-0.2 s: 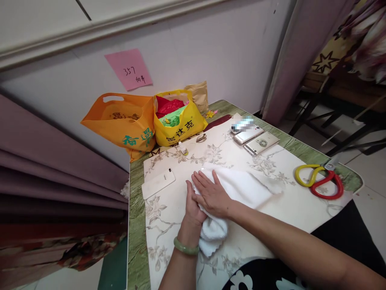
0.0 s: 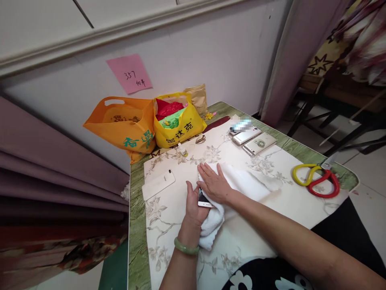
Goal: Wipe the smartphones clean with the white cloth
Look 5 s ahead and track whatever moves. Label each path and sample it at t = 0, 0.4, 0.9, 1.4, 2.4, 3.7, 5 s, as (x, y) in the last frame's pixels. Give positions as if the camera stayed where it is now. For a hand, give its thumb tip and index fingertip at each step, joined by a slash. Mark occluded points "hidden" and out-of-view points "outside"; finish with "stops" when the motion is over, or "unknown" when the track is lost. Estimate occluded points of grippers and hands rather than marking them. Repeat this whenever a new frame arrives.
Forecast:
white cloth: (230, 192) (234, 197) (229, 194) (231, 197) (229, 200) (230, 203) (227, 199)
left hand: (192, 180)/(206, 176) (191, 180)/(207, 175) (191, 180)/(205, 175) (191, 180)/(208, 174) (191, 180)/(209, 177) (204, 191)/(227, 196) unknown
right hand: (198, 183)/(198, 167) (208, 198)/(208, 178) (191, 190)/(191, 174) (206, 186)/(205, 171) (231, 231)/(233, 221) (225, 241)/(211, 221) (194, 192)/(196, 173)

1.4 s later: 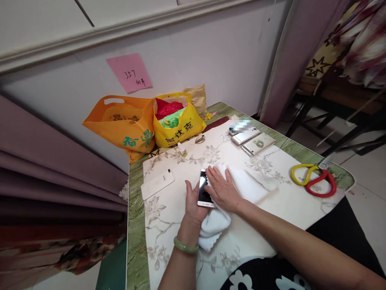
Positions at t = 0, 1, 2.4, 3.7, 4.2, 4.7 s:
white cloth: (230, 196) (228, 199) (230, 201) (227, 198) (231, 205) (230, 199)
white smartphone with black screen: (206, 188) (208, 188) (210, 186) hidden (210, 199) (210, 186)
left hand: (191, 179)/(207, 173) (191, 179)/(208, 176) (204, 190)/(226, 195) unknown
right hand: (206, 185)/(205, 170) (230, 229)/(233, 219) (225, 238)/(211, 219) (194, 191)/(196, 172) (210, 196)/(211, 176) (200, 201)/(196, 182)

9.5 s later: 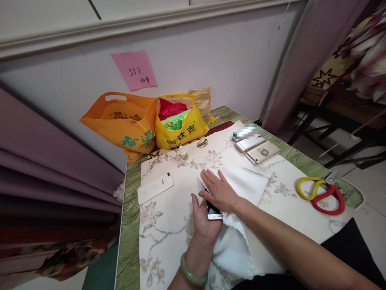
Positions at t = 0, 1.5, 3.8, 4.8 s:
white cloth: (235, 214) (238, 225) (236, 216) (238, 223)
right hand: (199, 194)/(201, 174) (206, 234)/(207, 198) (195, 201)/(197, 180) (202, 219)/(201, 190)

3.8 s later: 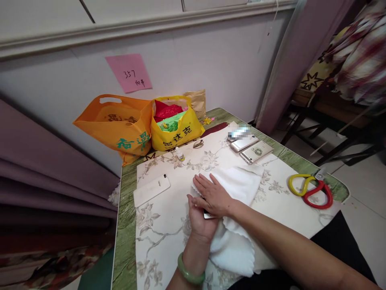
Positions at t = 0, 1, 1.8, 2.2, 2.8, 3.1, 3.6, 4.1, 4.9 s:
white cloth: (232, 214) (234, 221) (235, 221) (236, 220) (237, 221) (238, 224) (236, 220) (238, 226) (238, 226)
right hand: (191, 201)/(193, 181) (199, 219)/(198, 191) (220, 238)/(211, 210) (220, 214)/(214, 195) (218, 208)/(214, 188) (229, 230)/(220, 208) (213, 197)/(210, 182) (223, 231)/(216, 208) (220, 233)/(216, 207)

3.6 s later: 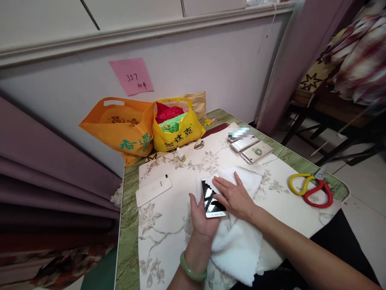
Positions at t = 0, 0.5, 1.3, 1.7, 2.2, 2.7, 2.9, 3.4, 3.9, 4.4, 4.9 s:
left hand: (195, 192)/(208, 184) (195, 192)/(209, 184) (195, 192)/(209, 183) (195, 192)/(208, 184) (196, 192)/(209, 184) (196, 192)/(209, 184) (198, 191)/(209, 183) (206, 191)/(215, 186) stops
right hand: (214, 196)/(211, 182) (224, 229)/(217, 206) (221, 231)/(217, 206) (215, 209)/(215, 189) (212, 209)/(213, 188) (214, 240)/(213, 206) (208, 209)/(210, 187) (214, 235)/(211, 205) (211, 242)/(208, 207) (202, 200)/(203, 181) (207, 212)/(206, 188)

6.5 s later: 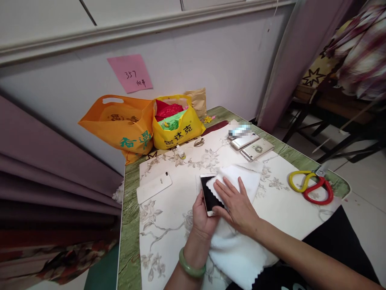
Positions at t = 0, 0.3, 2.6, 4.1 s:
right hand: (214, 208)/(213, 185) (214, 220)/(211, 195) (217, 245)/(210, 210) (208, 201)/(204, 180)

